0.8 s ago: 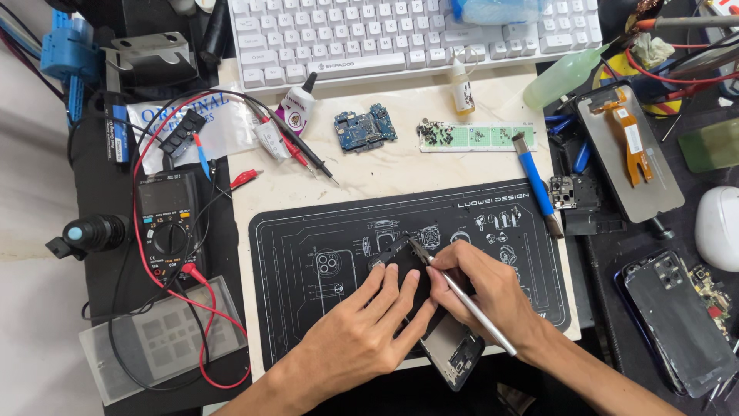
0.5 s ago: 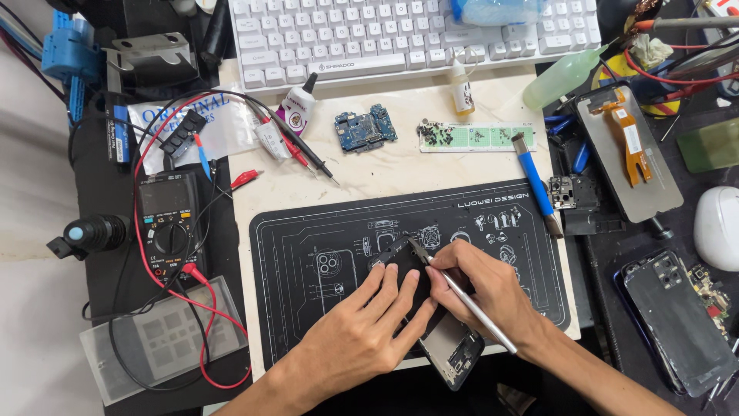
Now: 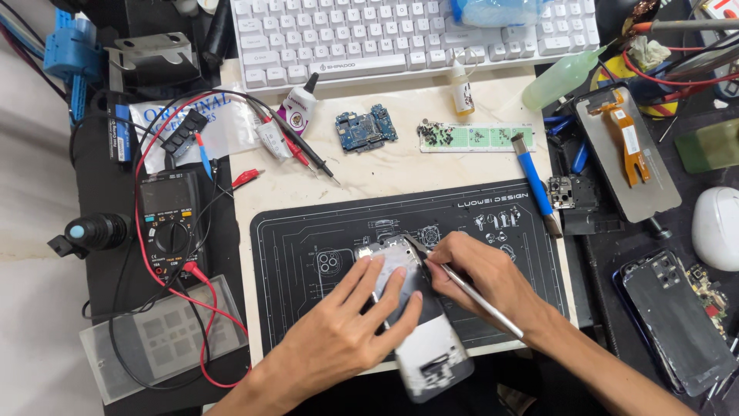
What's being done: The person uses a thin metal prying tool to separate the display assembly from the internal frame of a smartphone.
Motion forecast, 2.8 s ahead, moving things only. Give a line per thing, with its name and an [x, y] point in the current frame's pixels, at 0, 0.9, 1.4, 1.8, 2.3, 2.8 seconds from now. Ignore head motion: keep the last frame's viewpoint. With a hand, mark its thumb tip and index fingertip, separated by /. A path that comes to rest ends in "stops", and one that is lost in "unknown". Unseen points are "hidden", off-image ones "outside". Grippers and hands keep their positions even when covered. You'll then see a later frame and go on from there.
opened smartphone frame with display: [413, 317] [348, 301] [339, 295] stops
left hand: [388, 325]/[413, 291] [340, 298]/[385, 278] [342, 309]/[378, 279] [339, 302]/[378, 278] [337, 306]/[379, 278] [333, 298]/[378, 277]
right hand: [428, 276]/[437, 260] [429, 275]/[435, 260] [424, 271]/[430, 262] [425, 271]/[431, 261] [428, 264]/[428, 250] [421, 260]/[409, 242]

